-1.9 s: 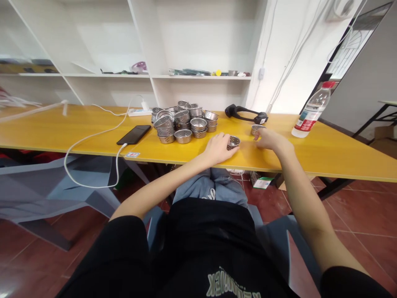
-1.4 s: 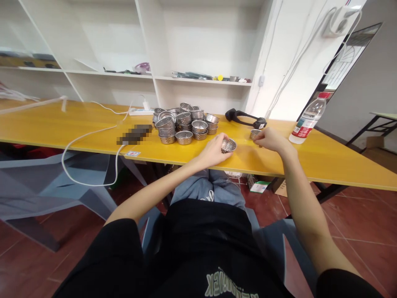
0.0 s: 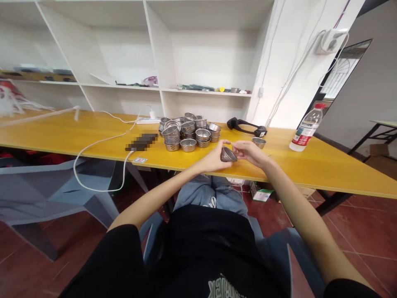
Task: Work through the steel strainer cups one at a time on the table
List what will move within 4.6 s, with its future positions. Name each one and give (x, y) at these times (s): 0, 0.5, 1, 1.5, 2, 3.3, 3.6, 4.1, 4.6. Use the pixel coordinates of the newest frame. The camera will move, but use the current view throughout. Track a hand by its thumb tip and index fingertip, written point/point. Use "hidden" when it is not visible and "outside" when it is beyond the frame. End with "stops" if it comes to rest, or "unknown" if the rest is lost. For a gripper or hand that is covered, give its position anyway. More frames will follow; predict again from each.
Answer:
left hand: (232, 164)/(230, 144) (231, 164)/(229, 144) (231, 165)/(228, 146) (231, 165)/(227, 147) (231, 164)/(227, 148) (232, 164)/(223, 151) stops
right hand: (233, 145)/(235, 151) (232, 150)/(235, 152) (229, 146)/(237, 153) (229, 151)/(237, 155) (229, 148)/(238, 154) (230, 152)/(239, 157) stops

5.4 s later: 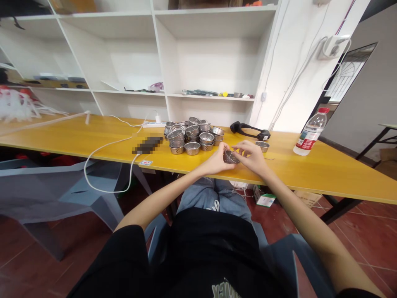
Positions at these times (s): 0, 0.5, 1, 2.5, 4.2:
steel strainer cup: (231, 157) (230, 158) (229, 161) (207, 140) (193, 144)
left hand: (236, 166)/(228, 151) (237, 168)/(230, 152) (236, 169)/(232, 152) (210, 148)/(206, 135) (262, 150)/(261, 143)
right hand: (232, 152)/(230, 149) (230, 157)/(228, 159) (226, 159)/(233, 165) (234, 150)/(239, 156) (270, 164)/(273, 166)

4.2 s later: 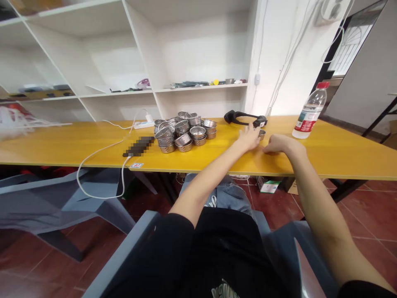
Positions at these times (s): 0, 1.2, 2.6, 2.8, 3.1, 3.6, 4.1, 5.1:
steel strainer cup: (260, 134) (221, 148) (222, 149) (223, 149) (222, 148) (224, 152) stops
left hand: (259, 137)/(258, 130) (229, 158)/(220, 138) (232, 157)/(224, 139) (232, 157)/(223, 139) (230, 156)/(222, 137) (234, 160)/(227, 133) (232, 160)/(227, 136) (234, 160)/(229, 136)
right hand: (268, 151)/(271, 153) (233, 142)/(238, 147) (249, 142)/(245, 142) (247, 141)/(242, 142) (237, 134)/(241, 138) (232, 138)/(238, 142) (231, 136)/(242, 139) (235, 133)/(246, 136)

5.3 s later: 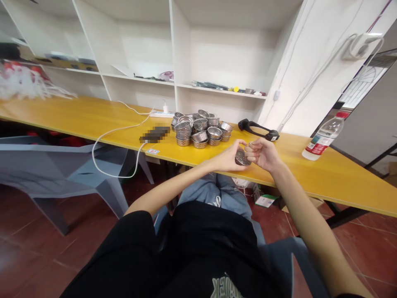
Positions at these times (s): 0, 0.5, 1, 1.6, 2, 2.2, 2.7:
left hand: (248, 169)/(246, 145) (248, 168)/(246, 144) (248, 169)/(243, 145) (248, 168)/(238, 153) (247, 167)/(237, 153) (247, 167)/(237, 153) (250, 168)/(238, 149)
right hand: (252, 144)/(261, 148) (252, 144)/(261, 148) (247, 149)/(257, 153) (245, 156)/(251, 159) (244, 156)/(250, 160) (244, 156)/(250, 160) (239, 152)/(241, 151)

